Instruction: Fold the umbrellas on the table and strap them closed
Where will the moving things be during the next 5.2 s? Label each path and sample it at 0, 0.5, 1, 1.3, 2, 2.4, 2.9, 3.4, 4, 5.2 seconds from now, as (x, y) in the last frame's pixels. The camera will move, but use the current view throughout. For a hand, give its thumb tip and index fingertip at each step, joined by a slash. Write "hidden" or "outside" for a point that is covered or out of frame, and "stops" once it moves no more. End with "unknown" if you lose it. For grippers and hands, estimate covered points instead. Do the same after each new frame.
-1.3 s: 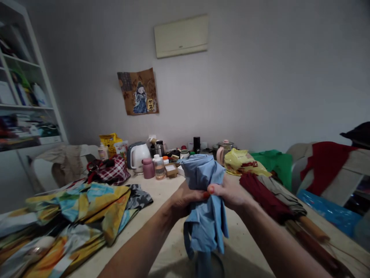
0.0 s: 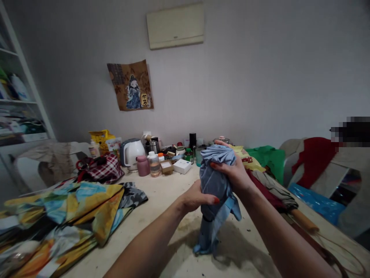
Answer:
light blue folding umbrella: (215, 195) (215, 193) (212, 185) (214, 187) (214, 186) (217, 181) (216, 184) (216, 185) (208, 183) (208, 191)
left hand: (222, 205)/(224, 187) (224, 198)/(221, 195) (218, 194)/(212, 181) (224, 203)/(220, 191) (208, 185)/(218, 178) (210, 180)/(205, 168) (200, 173)/(196, 166) (199, 173)/(198, 169) (214, 193)/(194, 166) (214, 196)/(200, 164)
right hand: (212, 163)/(216, 143) (205, 164)/(213, 150) (205, 162)/(213, 153) (212, 162)/(217, 157) (214, 165)/(212, 162) (213, 169)/(213, 158) (216, 168)/(212, 161) (215, 170)/(210, 163) (204, 164)/(210, 162) (205, 165)/(211, 163)

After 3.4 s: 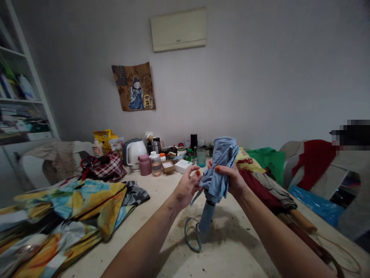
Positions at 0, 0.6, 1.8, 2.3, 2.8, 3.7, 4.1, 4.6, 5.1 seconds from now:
light blue folding umbrella: (216, 184) (209, 182) (209, 190) (207, 194) (207, 193) (206, 194) (203, 194) (211, 200) (205, 198)
left hand: (200, 171)/(200, 168) (215, 192)/(195, 166) (215, 194)/(202, 164) (193, 158)/(196, 152) (192, 171)/(187, 166) (217, 208)/(215, 197) (209, 206)/(215, 200) (211, 221)/(223, 214) (209, 217)/(217, 207)
right hand: (215, 169)/(211, 163) (205, 163)/(211, 161) (206, 164)/(212, 163) (203, 167)/(204, 161) (207, 168)/(212, 166) (202, 171)/(205, 165) (220, 172)/(207, 164) (216, 211)/(191, 200) unknown

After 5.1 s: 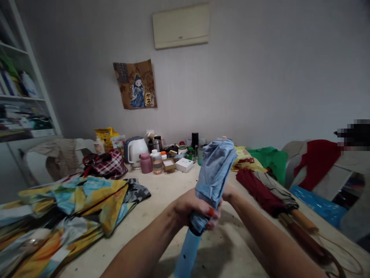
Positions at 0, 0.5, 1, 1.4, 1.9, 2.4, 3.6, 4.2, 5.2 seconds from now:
light blue folding umbrella: (207, 196) (188, 185) (185, 180) (186, 180) (188, 182) (190, 182) (187, 182) (190, 180) (194, 182)
left hand: (211, 216)/(219, 206) (195, 185)/(195, 185) (187, 179)/(186, 186) (192, 181)/(190, 180) (195, 183)/(195, 178) (199, 185)/(195, 177) (195, 183)/(190, 173) (196, 183)/(191, 173) (194, 171)/(192, 170)

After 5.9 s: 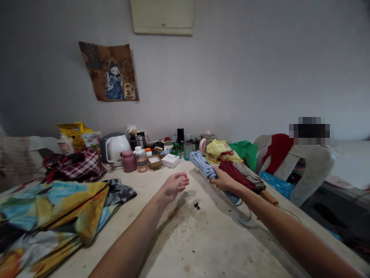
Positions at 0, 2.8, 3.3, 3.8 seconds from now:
yellow and blue patterned umbrella: (49, 218) (49, 218) (49, 218) (4, 252)
left hand: (189, 177)/(187, 175) (196, 187)/(194, 184) (125, 195)/(126, 192) outside

